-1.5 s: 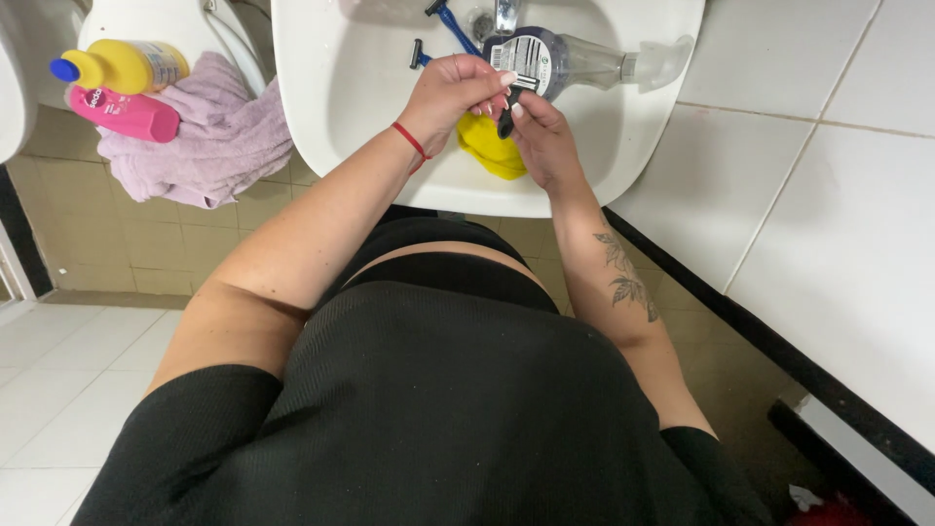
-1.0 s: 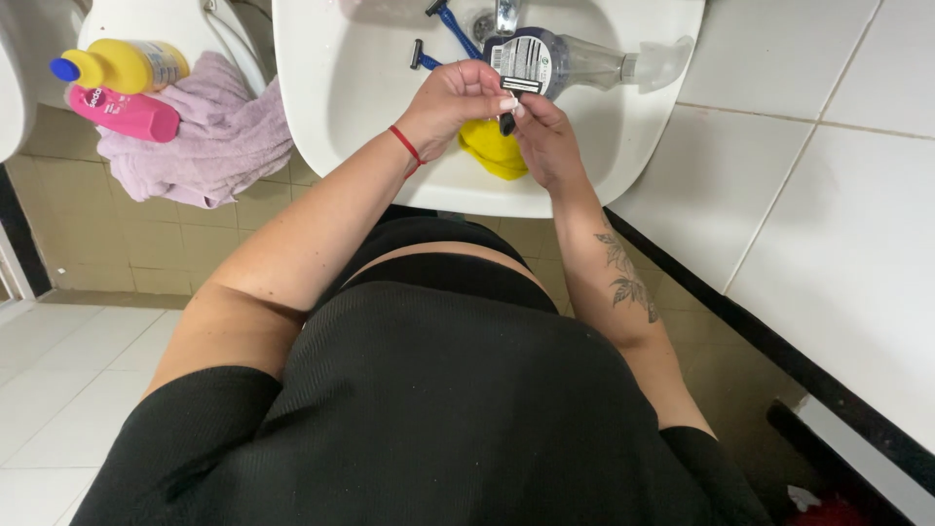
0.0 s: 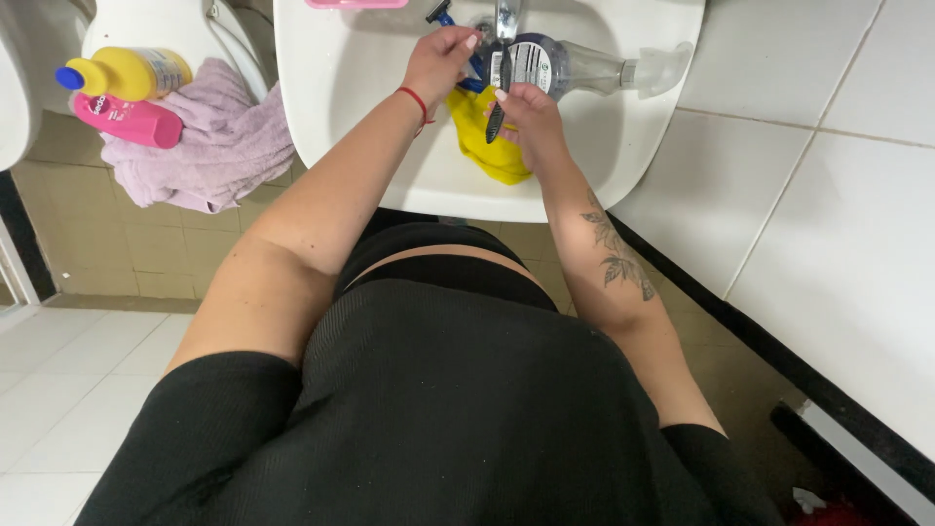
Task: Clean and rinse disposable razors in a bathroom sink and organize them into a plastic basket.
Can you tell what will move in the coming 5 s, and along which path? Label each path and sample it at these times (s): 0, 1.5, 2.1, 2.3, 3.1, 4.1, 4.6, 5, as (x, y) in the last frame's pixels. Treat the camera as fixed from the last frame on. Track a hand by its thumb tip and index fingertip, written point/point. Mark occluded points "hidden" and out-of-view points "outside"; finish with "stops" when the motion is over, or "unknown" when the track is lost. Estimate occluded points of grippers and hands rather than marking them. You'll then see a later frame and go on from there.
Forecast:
black disposable razor: (498, 102) (488, 88) (472, 98) (455, 75) outside outside stops
blue disposable razor: (470, 85) (470, 85) (470, 85) (470, 85) (470, 85) (470, 85) (470, 85) (435, 58)
left hand: (476, 38)/(482, 35) (447, 85)/(449, 81) (400, 107)/(411, 105) (373, 75)/(386, 69) (394, 47)/(393, 31) (382, 43)/(393, 33) (420, 75)/(425, 71) (403, 94)/(413, 87)
right hand: (496, 92)/(501, 95) (480, 112)/(497, 103) (461, 107)/(468, 106) (443, 92)/(443, 88) outside (480, 45)/(486, 21) (462, 70)/(466, 42) (465, 60)/(465, 58)

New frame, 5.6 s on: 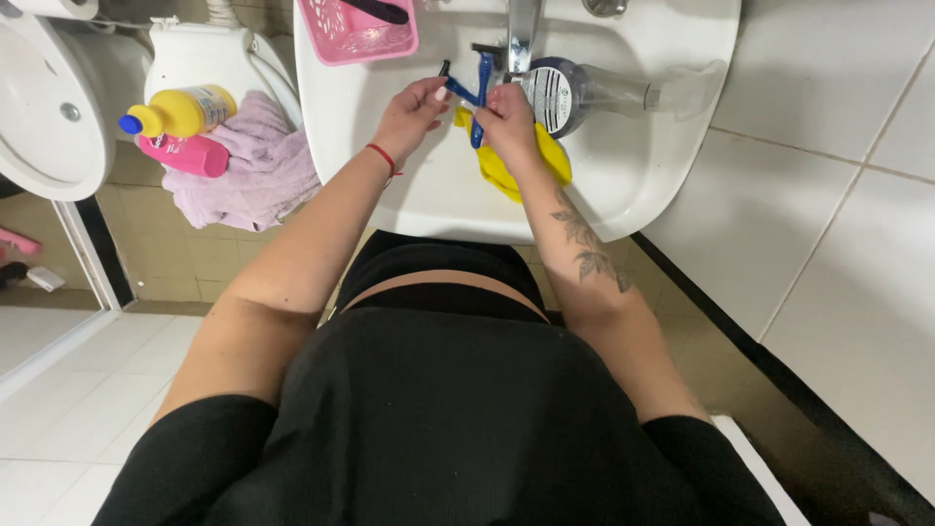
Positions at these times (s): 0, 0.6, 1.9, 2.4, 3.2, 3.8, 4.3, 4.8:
blue disposable razor: (482, 94) (518, 118) (447, 157) (470, 127) (510, 142) (499, 136) (502, 102) (508, 108)
left hand: (445, 92)/(449, 82) (514, 67)/(519, 63) (395, 115)/(403, 106) (416, 103)/(421, 105) (517, 64)/(525, 89) (514, 103)/(516, 89) (513, 96)/(513, 98) (474, 75)/(487, 79)
right hand: (479, 110)/(488, 100) (507, 132)/(518, 125) (490, 176)/(463, 143) (489, 151)/(478, 142) (506, 136)/(498, 125) (490, 121)/(485, 111) (495, 110)/(486, 104) (490, 125)/(487, 105)

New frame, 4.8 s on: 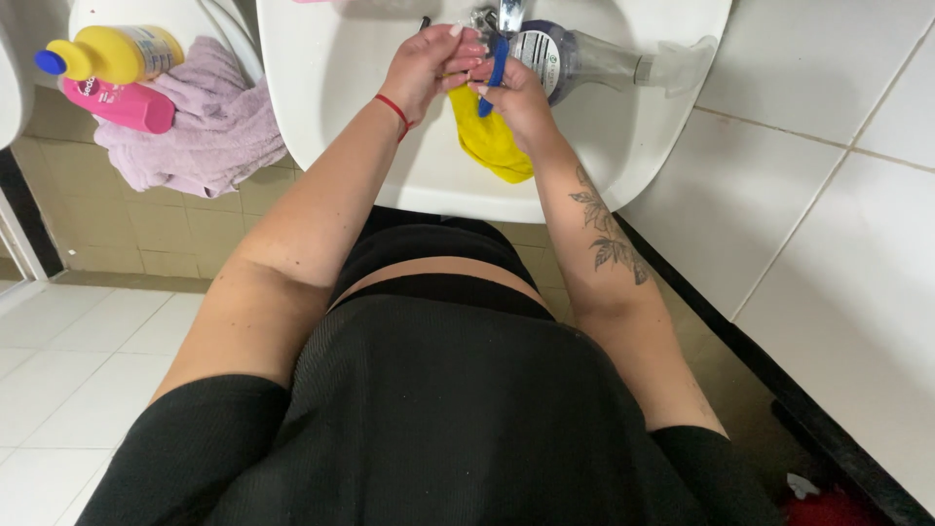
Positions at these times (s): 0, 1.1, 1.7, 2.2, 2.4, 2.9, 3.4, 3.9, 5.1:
blue disposable razor: (495, 70) (511, 90) (508, 85) (509, 85) (503, 80) stops
left hand: (461, 30)/(474, 36) (503, 66)/(500, 90) (509, 94)/(500, 93) (509, 70)/(498, 78) (507, 53)/(496, 66) (497, 40)/(503, 42) (500, 13)/(501, 38) (509, 39)/(505, 44) (508, 38)/(501, 51)
right hand: (474, 89)/(472, 67) (507, 100)/(494, 88) (501, 92)/(494, 73) (504, 95)/(493, 84) (497, 91)/(489, 86) (483, 84)/(480, 60) (487, 77)/(485, 51) (492, 82)/(487, 69) (490, 84)/(484, 69)

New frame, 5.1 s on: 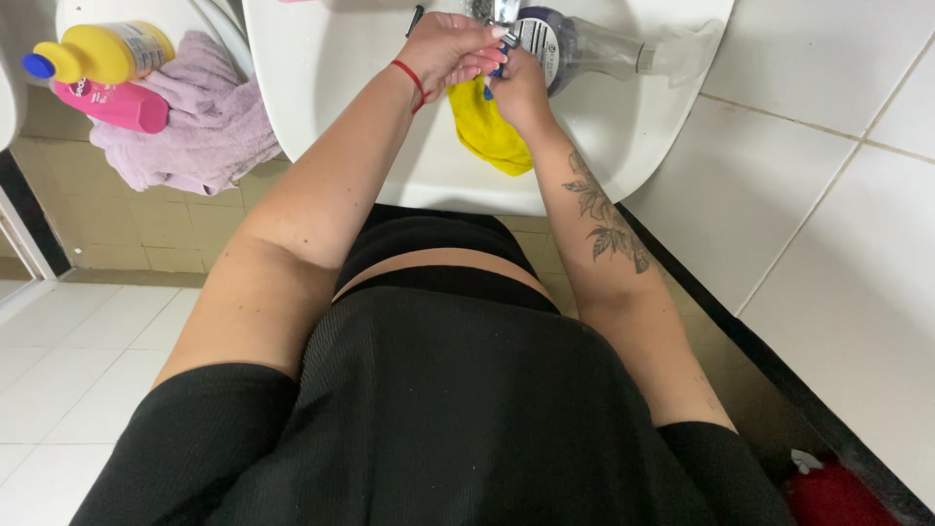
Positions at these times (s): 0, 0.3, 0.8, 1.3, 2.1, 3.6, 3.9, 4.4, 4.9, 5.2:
blue disposable razor: (497, 69) (491, 68) (490, 45) (495, 49) (491, 46) (516, 60) (519, 64) (523, 60) (528, 61) (513, 65)
left hand: (505, 30)/(498, 43) (502, 45)/(497, 35) (504, 36)/(491, 41) (494, 46)/(496, 46) (495, 42)/(491, 32) (482, 10)/(475, 38) (477, 7)/(478, 23) (495, 10)/(499, 3) (476, 20)/outside (483, 9)/(486, 14)
right hand: (488, 75)/(482, 59) (488, 62)/(481, 48) (500, 62)/(485, 48) (493, 64)/(483, 51) (488, 58)/(484, 43) (512, 86)/(505, 69) (522, 86)/(518, 73) (526, 75)/(526, 54) (528, 78)/(532, 53) (516, 88)/(516, 67)

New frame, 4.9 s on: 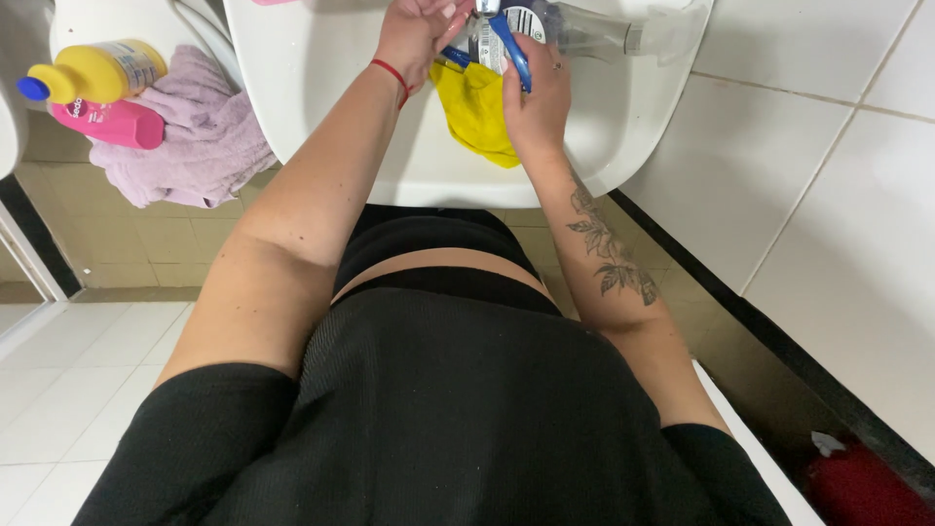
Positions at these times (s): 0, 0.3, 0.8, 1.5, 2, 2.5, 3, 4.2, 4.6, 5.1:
blue disposable razor: (513, 48) (497, 55) (489, 61) (503, 86) (498, 80) (469, 72) (464, 81) (489, 70) (474, 87) (483, 81)
left hand: (459, 12)/outside outside/(469, 5) (444, 7)/(449, 2) (456, 75)/(472, 93) (490, 85)/(478, 99) (442, 95)/(445, 96) (407, 43)/(427, 47) (493, 24)/(490, 0) (501, 24)/(497, 19) (452, 1)/(453, 2)
right hand: (513, 65)/(515, 40) (502, 76)/(501, 55) (483, 82)/(493, 78) (523, 88)/(527, 85) (511, 81)/(515, 75) (475, 78)/(484, 73) (473, 59)/(468, 42) (486, 65)/(480, 56) (470, 75)/(468, 75) (478, 76)/(487, 75)

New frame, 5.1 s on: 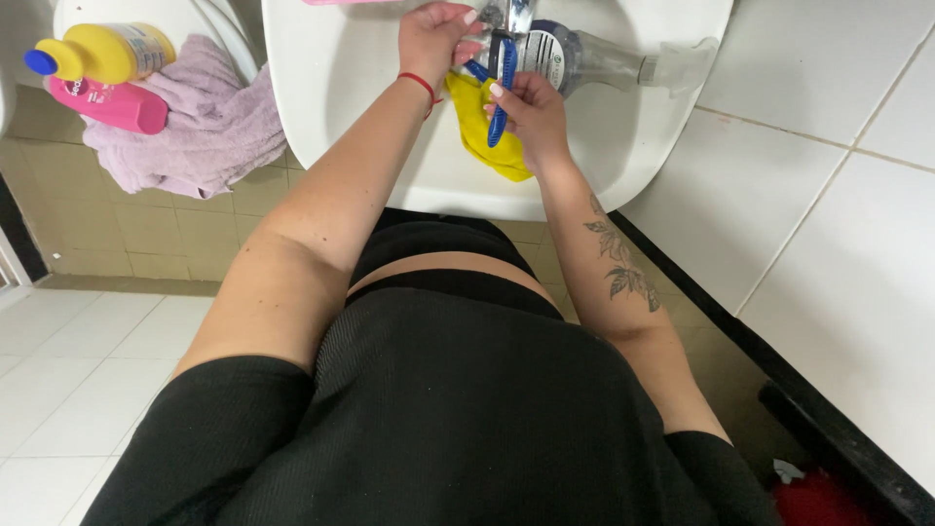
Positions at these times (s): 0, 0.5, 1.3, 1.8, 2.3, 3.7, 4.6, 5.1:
blue disposable razor: (503, 91) (505, 84) (453, 134) outside hidden outside outside hidden
blue disposable razor: (473, 67) (473, 67) (473, 67) (473, 67) (473, 67) (426, 45) (485, 75) (494, 69)
left hand: (473, 14)/(474, 15) (440, 72)/(449, 66) (385, 75)/(396, 63) (381, 50)/(380, 35) (391, 23)/(394, 12) (385, 70)/(405, 48) (508, 38)/(508, 15) (496, 12)/(485, 15)
right hand: (494, 87)/(502, 87) (500, 88)/(511, 91) (465, 144)/(466, 140) outside unknown

